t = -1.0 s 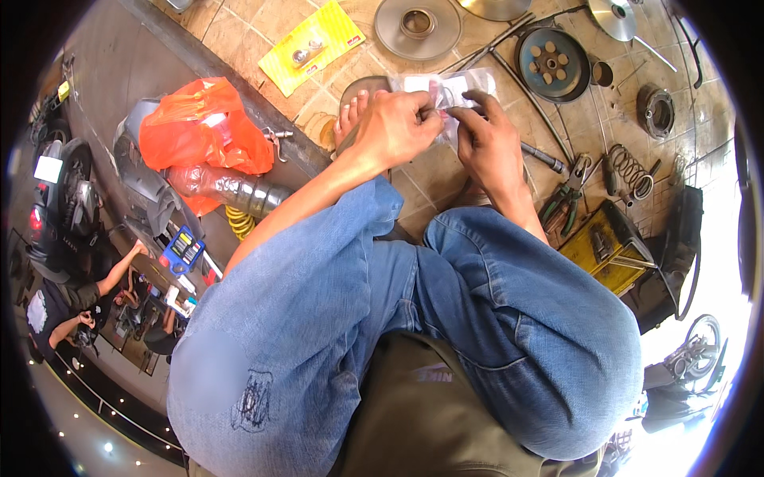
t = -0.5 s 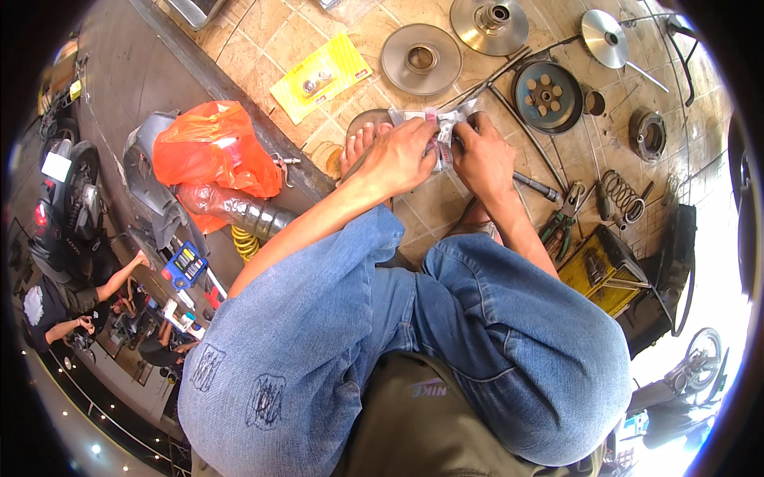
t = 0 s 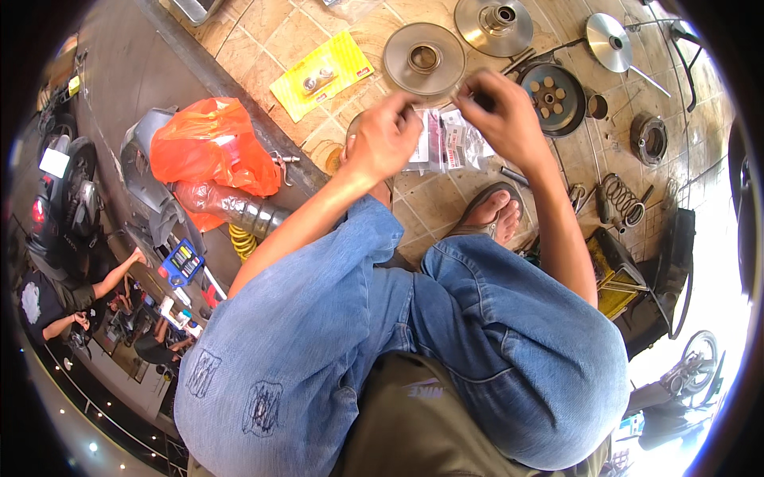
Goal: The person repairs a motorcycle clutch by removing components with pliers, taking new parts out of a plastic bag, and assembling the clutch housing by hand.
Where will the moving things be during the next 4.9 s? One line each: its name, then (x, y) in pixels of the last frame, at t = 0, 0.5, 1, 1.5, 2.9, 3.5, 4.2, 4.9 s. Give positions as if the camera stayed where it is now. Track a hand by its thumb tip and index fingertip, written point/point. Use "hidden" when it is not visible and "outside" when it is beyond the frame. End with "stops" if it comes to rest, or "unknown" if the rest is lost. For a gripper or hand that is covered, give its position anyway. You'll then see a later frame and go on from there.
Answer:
clear parts bag with red-striped label: (468, 141) (468, 141) (468, 141) (468, 141) (469, 137) (460, 139) (460, 139) (451, 152)
thin black O-ring: (437, 95) (425, 60) (423, 58) (422, 36) hidden (426, 31) stops
left hand: (420, 120)/(421, 101) (418, 72)/(413, 52) (413, 66)/(408, 57) (413, 68)/(407, 65) (433, 72)/(431, 39) (436, 146)/(448, 138) (433, 145)/(441, 135) (447, 146)/(440, 147)
right hand: (461, 102)/(466, 95) (438, 55)/(446, 51) (428, 53)/(435, 41) (433, 26)/(436, 24) (491, 107)/(493, 105) (481, 149)/(488, 139) (482, 141)/(485, 134) (460, 152)/(469, 136)

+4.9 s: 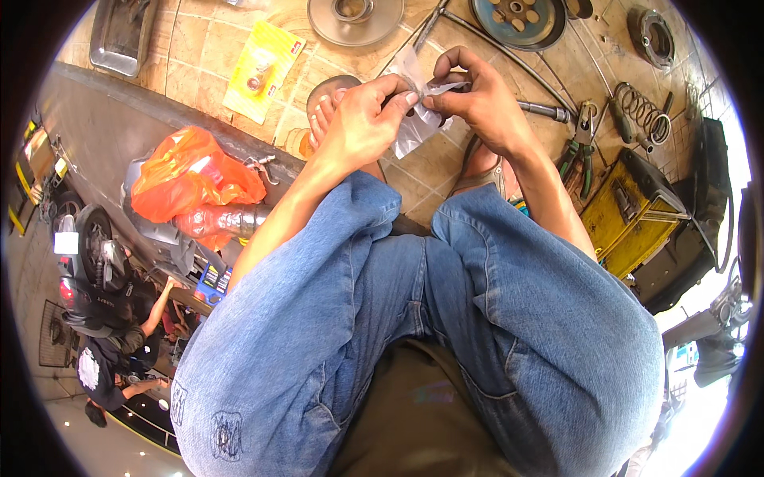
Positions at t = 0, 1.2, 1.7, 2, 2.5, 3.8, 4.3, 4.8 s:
clear parts bag with red-striped label: (418, 101) (398, 53) stops
thin black O-ring: hidden (373, 46) (356, 11) (357, 10) (358, 10) hidden (386, 78) (356, 3)
left hand: (413, 96)/(409, 98) (381, 67)/(372, 54) (352, 30)/(340, 14) (350, 29)/(341, 6) (340, 18)/(342, 7) (340, 66)/(333, 47) (339, 57)/(331, 41) (350, 21)/outside
right hand: (429, 98)/(436, 76) (392, 26)/(388, 12) (362, 6)/outside (378, 1)/outside outside (410, 165)/(409, 157) (384, 86)/(382, 74) outside

